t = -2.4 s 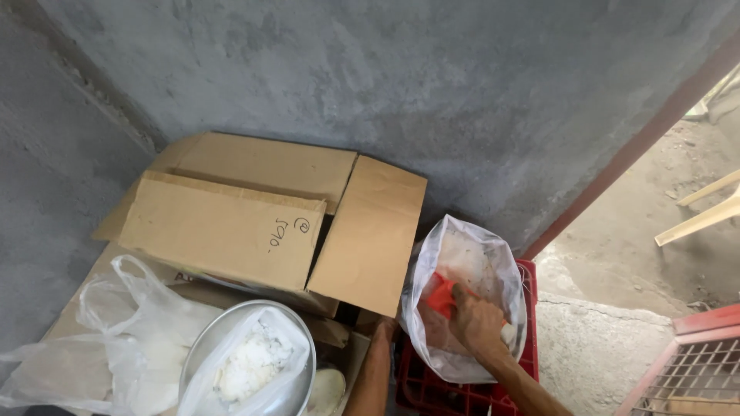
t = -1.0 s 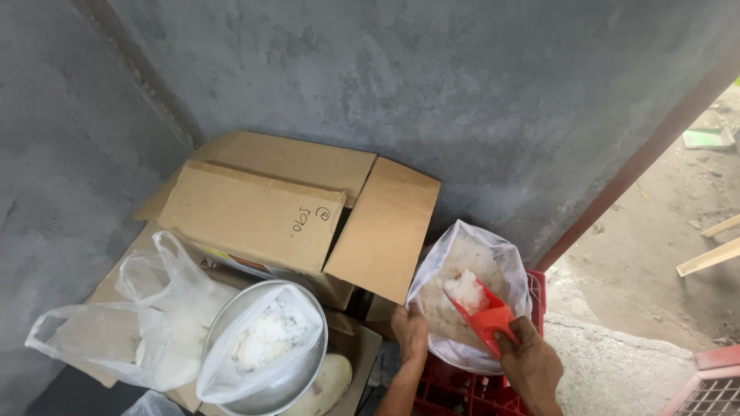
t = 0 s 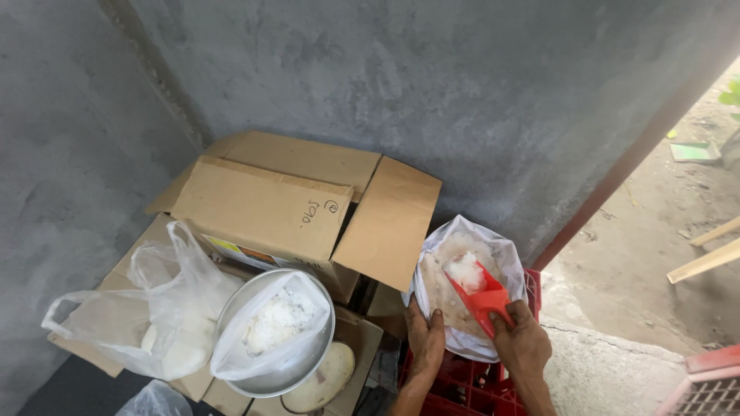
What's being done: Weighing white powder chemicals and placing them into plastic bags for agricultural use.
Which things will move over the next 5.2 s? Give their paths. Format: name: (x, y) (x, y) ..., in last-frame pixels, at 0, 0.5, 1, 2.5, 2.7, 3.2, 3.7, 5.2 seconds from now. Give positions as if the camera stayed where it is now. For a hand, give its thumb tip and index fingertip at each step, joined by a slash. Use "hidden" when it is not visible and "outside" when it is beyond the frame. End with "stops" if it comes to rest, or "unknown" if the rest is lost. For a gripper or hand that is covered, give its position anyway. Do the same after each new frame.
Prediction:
red plastic scoop: (483, 298) (489, 308) (330, 328) (267, 313) (274, 315) (469, 284) (494, 275) (480, 320)
left hand: (439, 313)/(414, 292) (432, 350)/(422, 325) (231, 364)/(190, 352) (238, 332)/(248, 325) (235, 333)/(234, 322) (327, 320)/(301, 298) (448, 330)/(413, 319) (438, 310)/(406, 298)
right hand: (492, 314)/(507, 313) (512, 324)/(519, 326) (346, 332)/(355, 311) (287, 317)/(276, 312) (304, 311)/(291, 303) (501, 300)/(509, 296) (490, 298)/(484, 285) (489, 319)/(487, 317)

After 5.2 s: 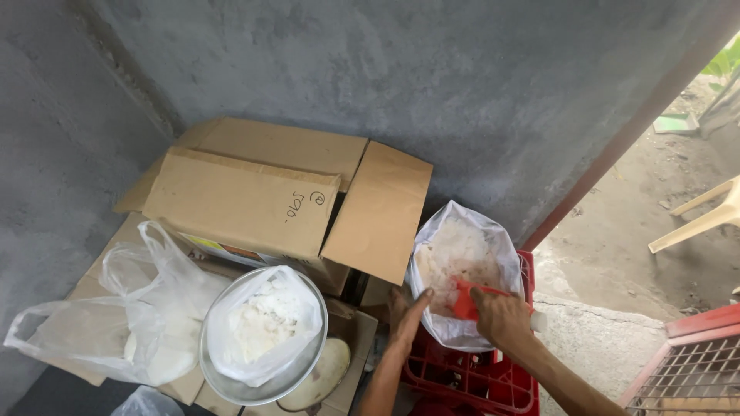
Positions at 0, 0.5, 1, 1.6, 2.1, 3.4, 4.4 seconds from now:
red plastic scoop: (471, 300) (451, 266) (471, 288) (474, 290) (460, 283) (438, 285) (477, 296)
left hand: (428, 292)/(396, 281) (424, 286)/(417, 276) (399, 280)/(407, 274) (398, 288)/(399, 281) (397, 282)/(398, 279) (409, 305)/(409, 294) (423, 304)/(408, 280)
right hand: (480, 299)/(478, 297) (459, 292)/(450, 281) (469, 300)/(481, 288) (477, 310)/(480, 289) (474, 302)/(466, 290) (445, 292)/(454, 283) (489, 312)/(502, 311)

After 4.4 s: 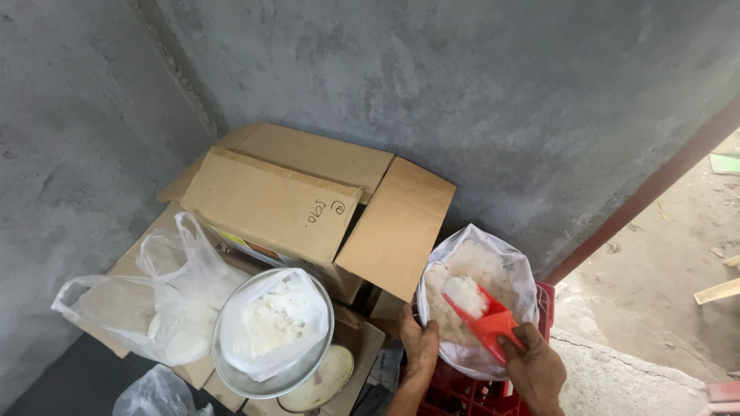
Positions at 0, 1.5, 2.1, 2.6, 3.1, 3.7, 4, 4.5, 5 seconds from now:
red plastic scoop: (488, 321) (333, 331) (240, 327) (233, 328) (208, 339) (232, 329) (235, 330) (219, 347) (243, 331)
left hand: (433, 322)/(420, 297) (220, 345)/(175, 328) (196, 321)/(208, 314) (194, 322)/(207, 311) (198, 318)/(209, 309) (197, 321)/(208, 309) (197, 320)/(208, 309) (197, 319)/(207, 305) (191, 322)/(196, 304)
right hand: (499, 339)/(512, 339) (354, 338)/(365, 329) (258, 326)/(238, 314) (242, 329)/(229, 321) (214, 349)/(207, 338) (243, 325)/(237, 316) (244, 324)/(237, 314) (238, 347)/(224, 340) (276, 336)/(261, 310)

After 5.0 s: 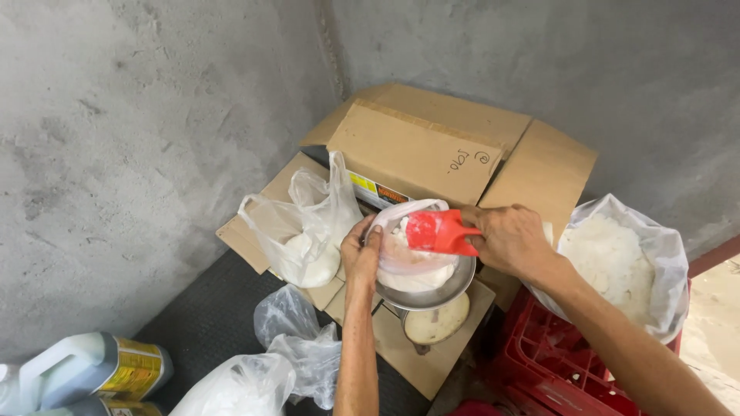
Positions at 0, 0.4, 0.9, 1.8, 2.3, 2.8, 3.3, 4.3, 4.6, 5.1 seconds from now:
red plastic scoop: (442, 232) (504, 227) (640, 267) (608, 279) (579, 289) (575, 268) (580, 279) (616, 274) (622, 291) (622, 279)
left hand: (377, 228)/(376, 217) (406, 222)/(389, 202) (586, 288)/(559, 254) (556, 293)/(544, 266) (562, 284)/(544, 265) (548, 296)/(542, 283) (542, 307)/(529, 280) (566, 270)/(529, 255) (554, 265)/(540, 260) (570, 304)/(543, 279)
right hand: (472, 241)/(461, 216) (536, 242)/(546, 241) (659, 276)/(667, 268) (621, 300)/(609, 287) (599, 296)/(604, 292) (588, 273)/(593, 264) (585, 278)/(595, 275) (629, 287)/(646, 290) (636, 312)/(652, 314) (655, 303)/(665, 303)

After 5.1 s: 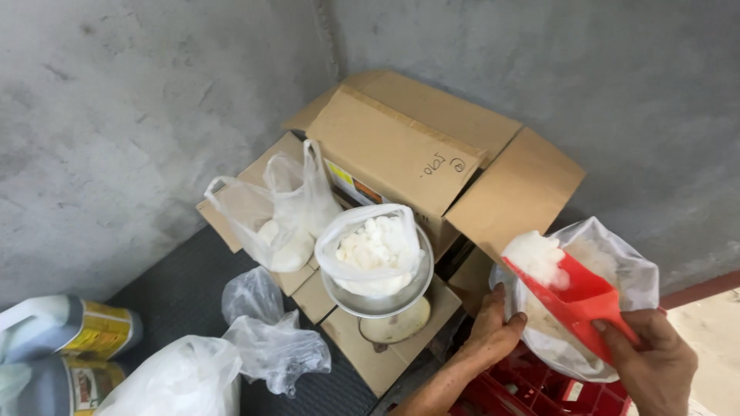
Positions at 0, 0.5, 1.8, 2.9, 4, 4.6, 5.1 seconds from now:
red plastic scoop: (576, 296) (452, 259) (364, 248) (436, 259) (629, 310) (547, 286) (570, 309)
left hand: (521, 314)/(501, 285) (409, 301)/(405, 279) (319, 263)/(321, 245) (332, 270)/(318, 254) (503, 320)/(498, 301) (532, 332)/(509, 306) (571, 298)/(559, 305)
right hand: (604, 325)/(615, 326) (481, 269)/(491, 263) (386, 240)/(376, 231) (455, 268)/(469, 260) (646, 321)/(661, 313) (558, 300)/(560, 286) (584, 300)/(588, 296)

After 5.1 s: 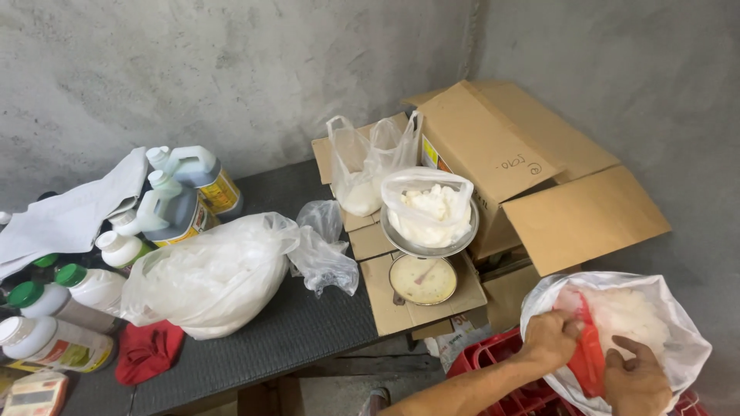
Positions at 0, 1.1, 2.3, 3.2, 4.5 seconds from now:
red plastic scoop: (586, 344) (561, 315) (529, 287) stops
clear plastic bag of white powder with rolled rim: (428, 208) (428, 208) (416, 217) (422, 204) (408, 162)
left hand: (591, 332)/(577, 336) (568, 338)/(576, 336) (397, 188)/(404, 192) (386, 174)/(392, 175) (368, 82)/(370, 78)
right hand: (611, 349)/(618, 350) (589, 308)/(594, 302) (436, 208)/(430, 204) (463, 176)/(459, 174) (480, 91)/(482, 85)

